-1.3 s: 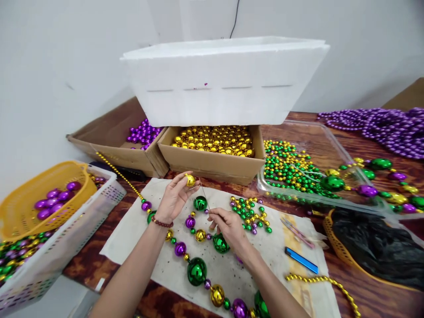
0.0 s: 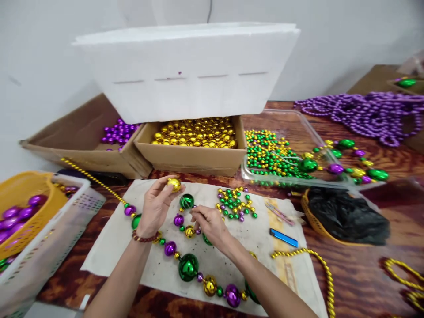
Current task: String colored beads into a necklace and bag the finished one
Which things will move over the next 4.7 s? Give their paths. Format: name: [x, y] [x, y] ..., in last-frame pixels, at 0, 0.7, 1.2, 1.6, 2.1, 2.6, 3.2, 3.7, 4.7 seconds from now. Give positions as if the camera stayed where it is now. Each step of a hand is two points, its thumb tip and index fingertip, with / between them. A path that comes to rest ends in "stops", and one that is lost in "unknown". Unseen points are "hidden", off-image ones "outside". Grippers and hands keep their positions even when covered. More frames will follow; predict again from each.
multicolored bead necklace: [189, 256] [198, 256] [194, 255] [187, 251] [185, 253] [185, 254] [194, 254] stops
large gold bead: [174, 184] [185, 205] [197, 203] [201, 199] [200, 204] [200, 201] hidden hidden [165, 189]
thin threaded needle: [187, 199] [182, 189] [193, 186] [191, 186] [180, 188] [184, 188] [215, 163] [222, 175] [275, 213]
left hand: [176, 184]/[177, 178] [225, 204]/[227, 194] [224, 194]/[219, 186] [177, 171]/[179, 169] [167, 171]/[169, 174] [173, 175]/[175, 173] [208, 174]/[208, 182] [214, 180]/[214, 187] [167, 184]/[169, 184]
right hand: [195, 214]/[190, 218] [198, 214]/[194, 214] [204, 210]/[202, 212] [203, 206]/[200, 210] [200, 212]/[197, 217] [199, 208]/[197, 209] [209, 168]/[207, 170] [235, 157]/[232, 167] [285, 218]/[285, 220]

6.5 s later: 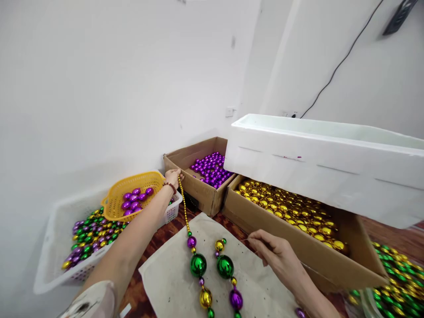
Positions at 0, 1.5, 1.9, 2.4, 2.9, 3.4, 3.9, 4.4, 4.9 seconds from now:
multicolored bead necklace: [213, 278] outside outside outside outside outside outside outside outside
large gold bead: [219, 245] [219, 245] [219, 245] [219, 245] [219, 245] [219, 245] [219, 245] [244, 263] outside
small green bead: [224, 241] [224, 241] [224, 241] [224, 241] [224, 241] [224, 241] [224, 241] [244, 262] [235, 268]
left hand: [181, 166]/[181, 168] [236, 258]/[228, 259] [225, 218]/[216, 213] [204, 170]/[201, 170] [201, 183]/[199, 180] [236, 285]/[231, 283] [233, 249]/[230, 249] [250, 252]/[244, 248] outside
right hand: [251, 237]/[249, 248] [251, 287]/[248, 281] [204, 260]/[201, 280] [211, 265]/[207, 282] [229, 270]/[223, 276] [228, 286]/[219, 291] [253, 278]/[251, 274] [273, 274]/[273, 280] [304, 282]/[304, 288]

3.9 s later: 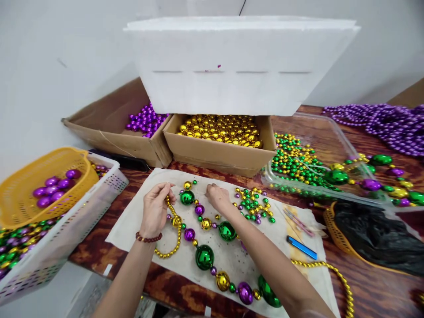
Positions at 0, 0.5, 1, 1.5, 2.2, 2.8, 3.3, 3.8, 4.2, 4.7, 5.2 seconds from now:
multicolored bead necklace: [209, 246] [212, 248] [228, 272] [228, 253] [223, 253] [223, 246] [219, 240] [218, 237] [218, 240] [217, 256] [208, 268]
large gold bead: [187, 185] [198, 189] [209, 215] [202, 210] [193, 210] [191, 211] [186, 211] [186, 209] [185, 210] [204, 221] [203, 235]
small green bead: [194, 182] [202, 188] [196, 196] [189, 204] [180, 209] [179, 212] [173, 214] [173, 215] [175, 217] hidden hidden
pink thread snips: [300, 223] [300, 223] [300, 223] [300, 223] [297, 211] [207, 198] [203, 196] [200, 196] [213, 183] [307, 242] [311, 248]
left hand: [173, 185]/[174, 186] [187, 179]/[187, 179] [222, 216]/[220, 213] [212, 207]/[206, 207] [196, 205]/[193, 208] [191, 200]/[189, 206] [182, 200]/[183, 206] [183, 198]/[183, 204] [181, 201]/[182, 207] [197, 226]/[198, 230] [196, 237]/[196, 246]
right hand: [208, 194]/[207, 193] [210, 185]/[211, 189] [220, 179]/[221, 183] [309, 220]/[308, 223] [297, 215]/[292, 208] [208, 202]/[204, 200] [206, 198]/[202, 197] [202, 200]/[201, 202] [214, 187]/[212, 189] [312, 243]/[308, 240] [192, 227]/[190, 233]

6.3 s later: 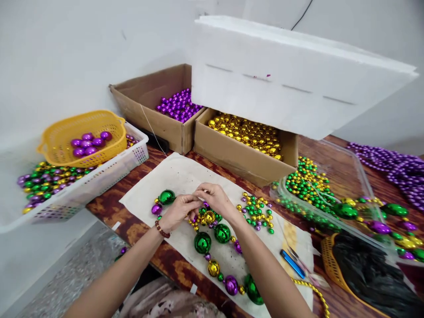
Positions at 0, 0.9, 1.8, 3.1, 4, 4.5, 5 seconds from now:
multicolored bead necklace: [209, 240] [208, 240] [209, 241] [211, 238] [250, 270] [233, 243] [214, 212]
left hand: [204, 202]/[199, 210] [200, 202]/[206, 204] [206, 205]/[207, 207] [204, 186]/[204, 191] unknown
right hand: [197, 192]/[196, 198] [199, 208]/[196, 210] [206, 200]/[204, 204] [227, 188]/[221, 194] unknown

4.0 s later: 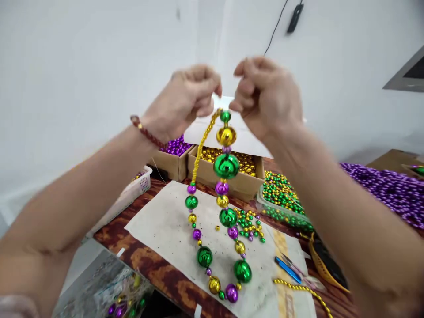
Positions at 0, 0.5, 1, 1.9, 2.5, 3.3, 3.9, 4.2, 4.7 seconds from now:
multicolored bead necklace: [217, 212] [208, 198] [198, 184] [176, 220] [169, 240] [216, 237] [216, 223] [212, 233] [201, 228]
large gold bead: [226, 136] [218, 128] [209, 120] [186, 160] [194, 142] hidden [249, 56] [235, 126] [212, 174]
small green bead: [225, 116] [218, 106] [209, 94] [189, 141] [206, 122] [230, 63] outside [239, 94] [208, 165]

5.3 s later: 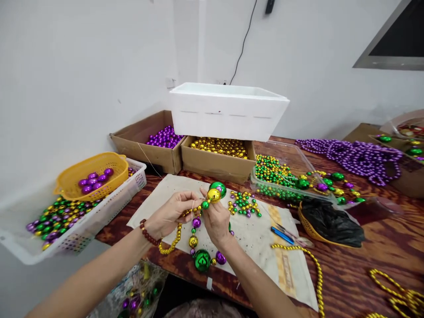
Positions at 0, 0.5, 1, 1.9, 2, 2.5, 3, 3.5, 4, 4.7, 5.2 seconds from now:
multicolored bead necklace: [197, 230] [199, 235] [200, 241] [199, 243] [199, 242] [202, 244] [204, 250] [205, 248] stops
large gold bead: [213, 195] [221, 240] [222, 252] [219, 256] [219, 253] [220, 252] [219, 249] [218, 245] [217, 242] [215, 237] [219, 240]
small green bead: [205, 205] [209, 247] [212, 256] [209, 256] [208, 251] [212, 247] [211, 247] [211, 243] [208, 239] [207, 234] [210, 235]
left hand: [207, 200]/[198, 207] [210, 242]/[205, 247] [210, 252]/[207, 257] [206, 248]/[205, 254] [206, 246]/[206, 251] [209, 236]/[207, 238] [215, 235]/[208, 235] [211, 234]/[203, 233] [206, 231]/[200, 232] [201, 228]/[202, 232] [201, 230]/[200, 232]
right hand: [204, 205]/[195, 201] [211, 246]/[205, 248] [211, 272]/[210, 274] [208, 246]/[207, 252] [209, 243]/[210, 249] [214, 238]/[212, 244] [208, 220]/[206, 222] [212, 236]/[211, 242] [210, 232]/[209, 236] [207, 226]/[206, 226] [208, 214]/[211, 215]

